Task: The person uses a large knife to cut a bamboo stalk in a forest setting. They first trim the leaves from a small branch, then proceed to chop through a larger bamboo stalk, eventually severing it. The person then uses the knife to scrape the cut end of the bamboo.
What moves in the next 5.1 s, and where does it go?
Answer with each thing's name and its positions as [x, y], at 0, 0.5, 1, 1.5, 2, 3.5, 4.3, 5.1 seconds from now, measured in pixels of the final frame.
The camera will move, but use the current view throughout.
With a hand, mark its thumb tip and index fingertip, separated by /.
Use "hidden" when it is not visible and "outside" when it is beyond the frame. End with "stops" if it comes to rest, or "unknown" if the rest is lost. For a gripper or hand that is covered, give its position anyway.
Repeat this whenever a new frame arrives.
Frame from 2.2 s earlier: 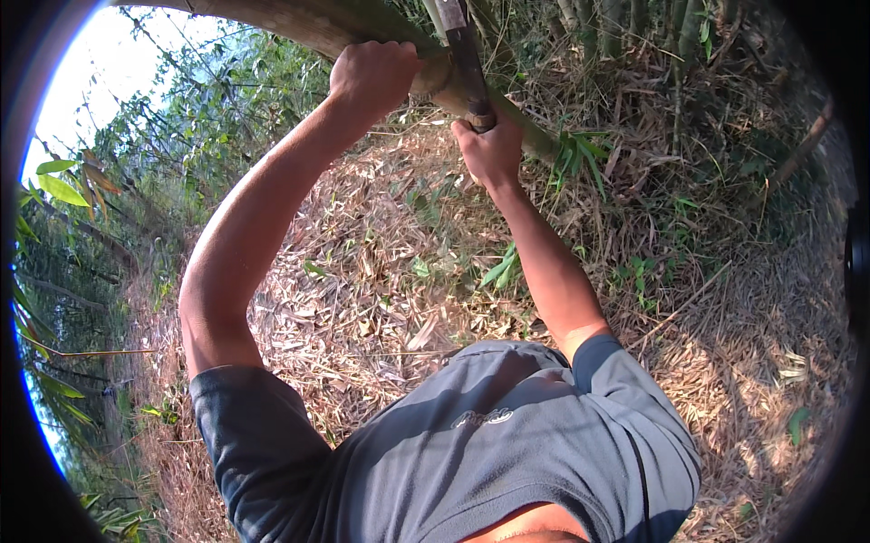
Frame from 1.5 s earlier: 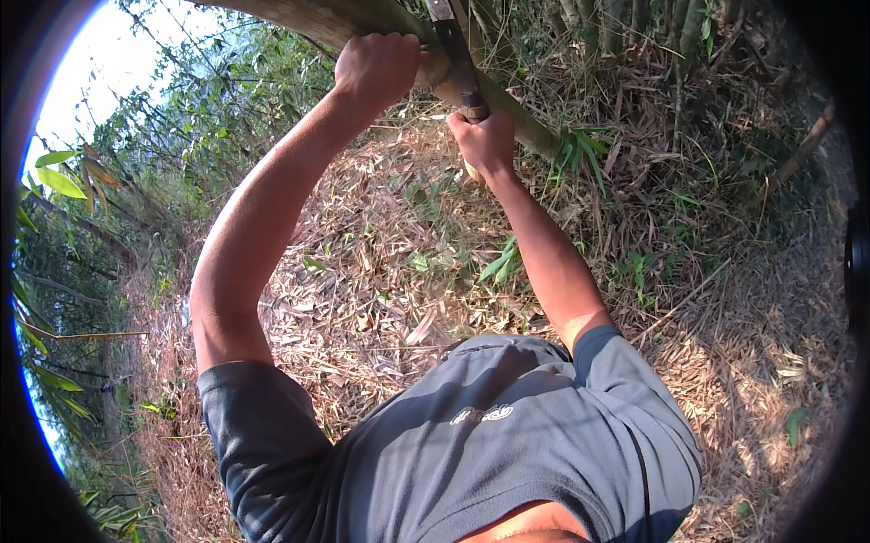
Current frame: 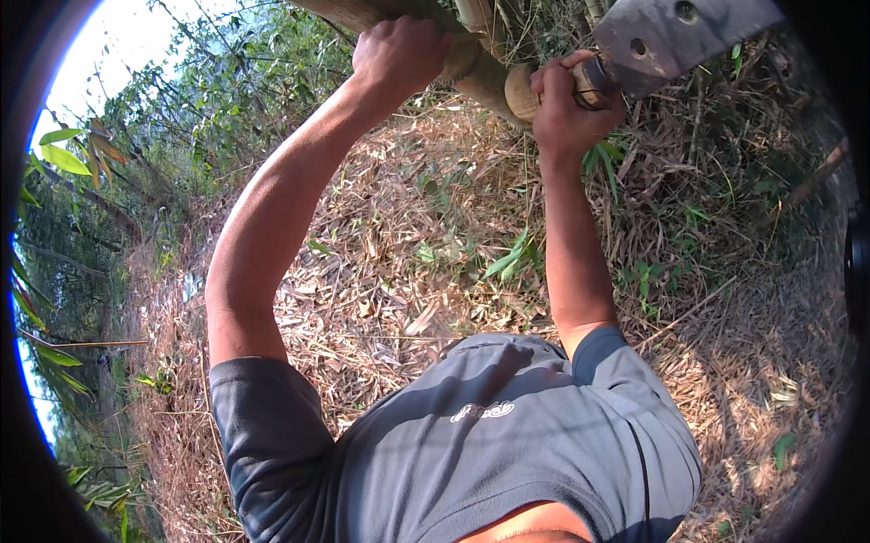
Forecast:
large knife with perforated blade and wooden handle: [646, 49] [493, 49] [498, 60] [516, 50] [581, 82] [711, 421] [795, 364] [820, 330]
short green bamboo branch piece: [466, 3] [466, 3] [466, 3] [478, 14] [462, 98] [736, 406] [816, 369] [833, 337]
left hand: [453, 39]/[423, 52] [453, 40]/[422, 47] [426, 51]/[431, 43] [437, 47]/[438, 46] [443, 116]/[429, 115] [719, 396]/[711, 407] [797, 376]/[803, 370] [819, 342]/[820, 340]
right hand: [551, 67]/[563, 58] [474, 102]/[478, 111] [483, 108]/[493, 105] [483, 88]/[489, 96] [525, 129]/[528, 127] [693, 447]/[698, 449] [795, 397]/[801, 394] [820, 356]/[823, 352]

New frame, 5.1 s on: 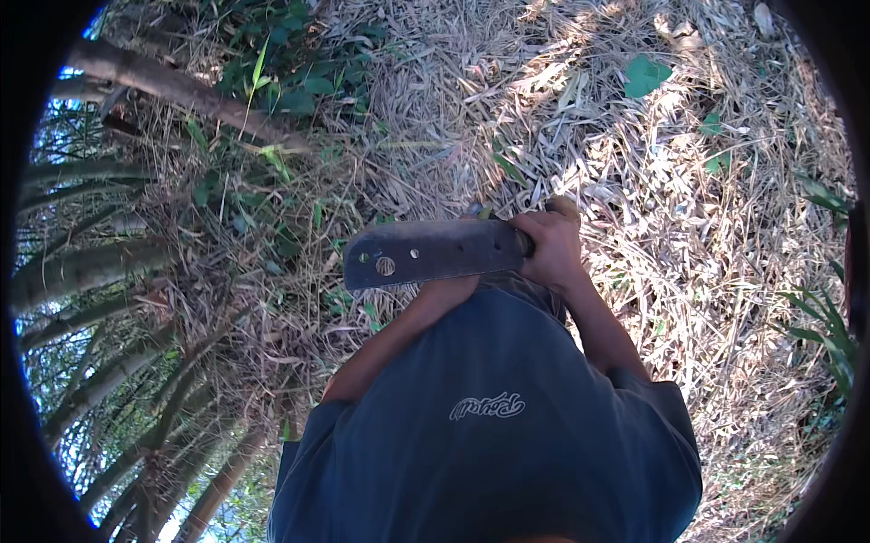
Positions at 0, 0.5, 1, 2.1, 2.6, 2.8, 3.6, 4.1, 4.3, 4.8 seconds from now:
large knife with perforated blade and wooden handle: [455, 250] [445, 82] outside outside outside outside hidden hidden outside outside
short green bamboo branch piece: [484, 213] [476, 66] outside hidden outside outside hidden hidden hidden hidden
left hand: [484, 245]/[482, 226] [470, 92]/[473, 75] outside outside outside outside unknown
right hand: [515, 246]/[512, 220] [503, 87]/[504, 74] outside outside outside outside unknown

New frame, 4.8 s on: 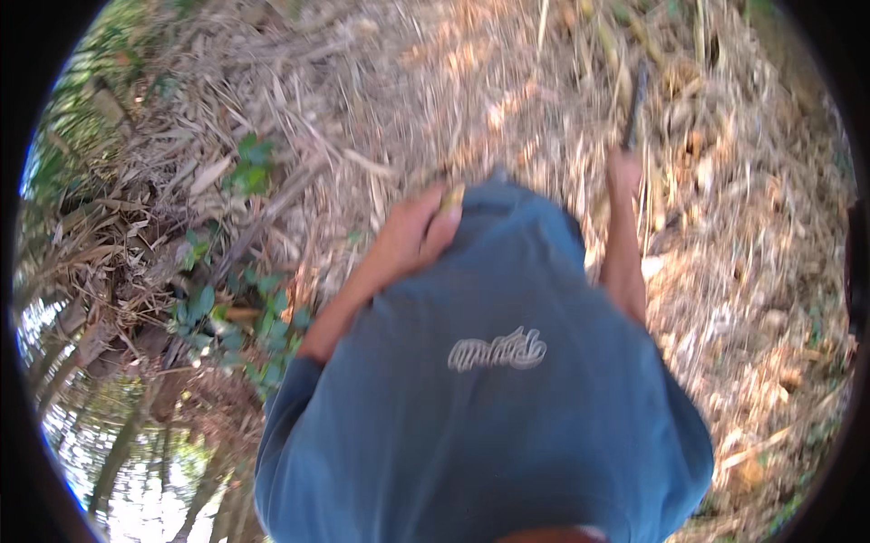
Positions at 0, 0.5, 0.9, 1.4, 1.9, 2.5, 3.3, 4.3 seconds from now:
large knife with perforated blade and wooden handle: [633, 119] [456, 224] [450, 240] [479, 217] [639, 141] [448, 228] [440, 213] [578, 141]
short green bamboo branch piece: [450, 201] [478, 166] [482, 171] [475, 174] [446, 195] [477, 162] [478, 158] [458, 182]
left hand: [460, 198]/[453, 199] [458, 194]/[457, 202] [484, 180]/[480, 187] [479, 199]/[472, 206] [453, 197]/[454, 192] [422, 252]/[421, 244] [407, 274]/[405, 267] [457, 193]/[461, 198]
right hand: [608, 148]/[613, 165] [516, 188]/[535, 183] [514, 191]/[527, 184] [530, 182]/[541, 183] [620, 162]/[626, 180] [511, 180]/[526, 171] [515, 174]/[522, 173] [589, 178]/[588, 174]

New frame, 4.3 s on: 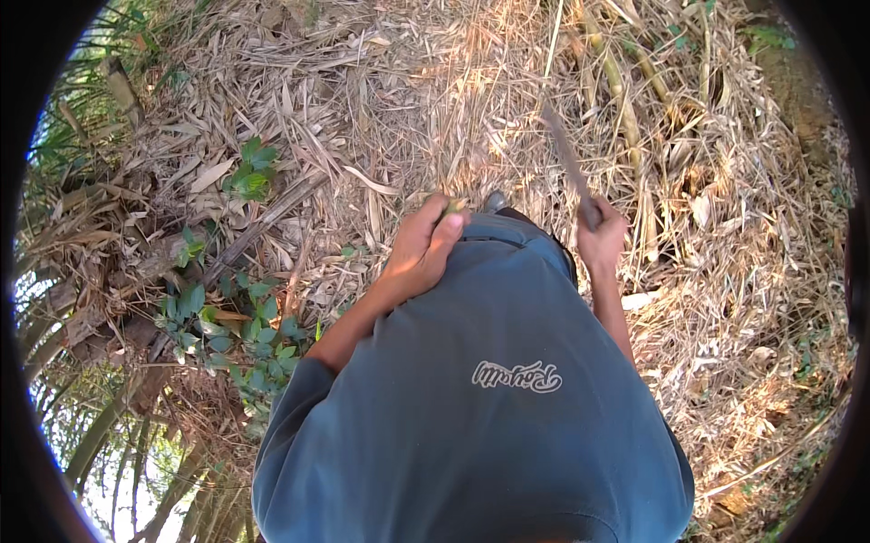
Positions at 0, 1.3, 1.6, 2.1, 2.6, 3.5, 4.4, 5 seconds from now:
large knife with perforated blade and wooden handle: [575, 174] [441, 251] [468, 244] [643, 181] [434, 269] [433, 265] [620, 181] [445, 272]
short green bamboo branch piece: [453, 209] [475, 198] [464, 205] [441, 224] [474, 199] [477, 200] [466, 224] [475, 206]
left hand: [451, 221]/[455, 225] [466, 242]/[463, 238] [464, 236]/[462, 234] [447, 229]/[453, 232] [482, 222]/[477, 210] [474, 235]/[467, 222] [466, 235]/[465, 229] [480, 231]/[471, 217]
right hand: [583, 211]/[583, 207] [506, 216]/[515, 215] [524, 215]/[533, 212] [619, 213]/[619, 221] [505, 220]/[518, 214] [505, 221]/[512, 218] [601, 219]/[602, 224] [510, 222]/[525, 212]

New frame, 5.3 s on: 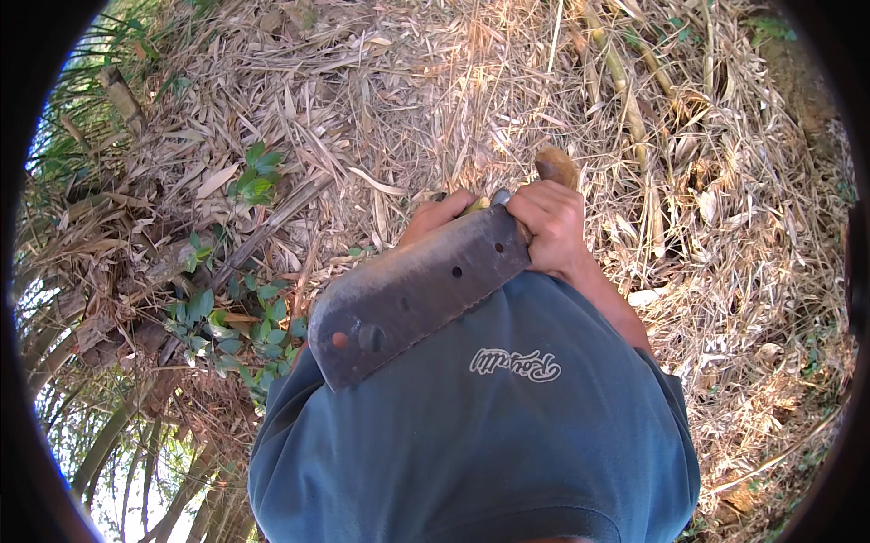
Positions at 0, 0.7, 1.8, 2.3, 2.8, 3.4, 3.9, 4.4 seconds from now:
large knife with perforated blade and wooden handle: [440, 278] [439, 271] [461, 268] [455, 272] [472, 265] [567, 181] [449, 275] [446, 271]
short green bamboo branch piece: [477, 205] [480, 203] [481, 207] [480, 206] [473, 218] [467, 222] [473, 213] [476, 207]
right hand: [507, 228]/[520, 219] [514, 218]/[521, 214] [527, 226]/[541, 219] [524, 222]/[535, 217] [533, 224]/[538, 221] [571, 216]/[576, 212] [522, 228]/[530, 222] [520, 220]/[529, 216]

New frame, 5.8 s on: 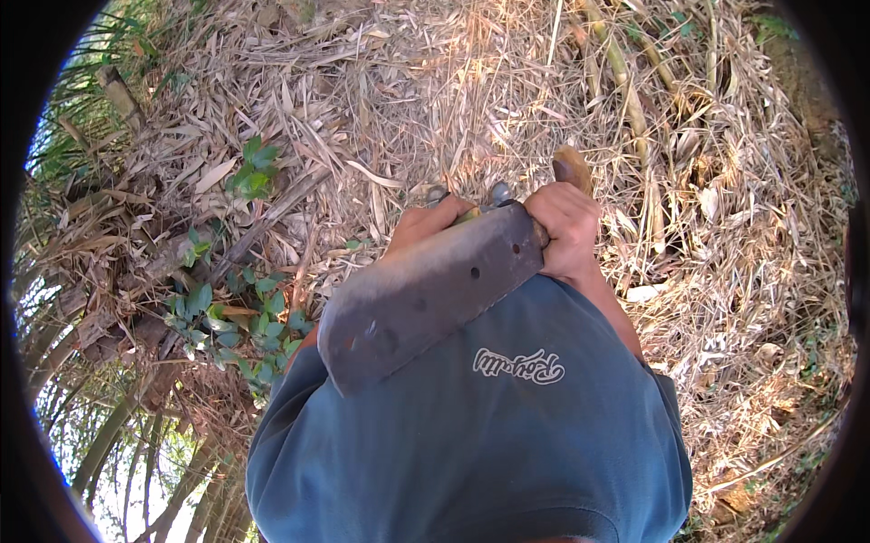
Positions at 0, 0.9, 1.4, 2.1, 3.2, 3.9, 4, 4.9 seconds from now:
large knife with perforated blade and wooden handle: [454, 281] [443, 266] [572, 146] [455, 284] [567, 168] [457, 290] [457, 291] [529, 161]
short green bamboo branch piece: [468, 214] [474, 199] [465, 250] [472, 213] [458, 225] [467, 218] [468, 217] [452, 227]
left hand: [467, 239]/[469, 215] [468, 240]/[474, 216] [479, 252]/[471, 252] [487, 239]/[480, 212] [473, 228]/[466, 224] [486, 247]/[479, 216] [485, 249]/[477, 222] [467, 239]/[464, 227]
right hand: [524, 224]/[540, 218] [521, 213]/[530, 209] [561, 180]/[567, 202] [519, 227]/[534, 217] [558, 195]/[570, 208] [513, 229]/[529, 218] [512, 229]/[528, 219] [541, 189]/[550, 191]

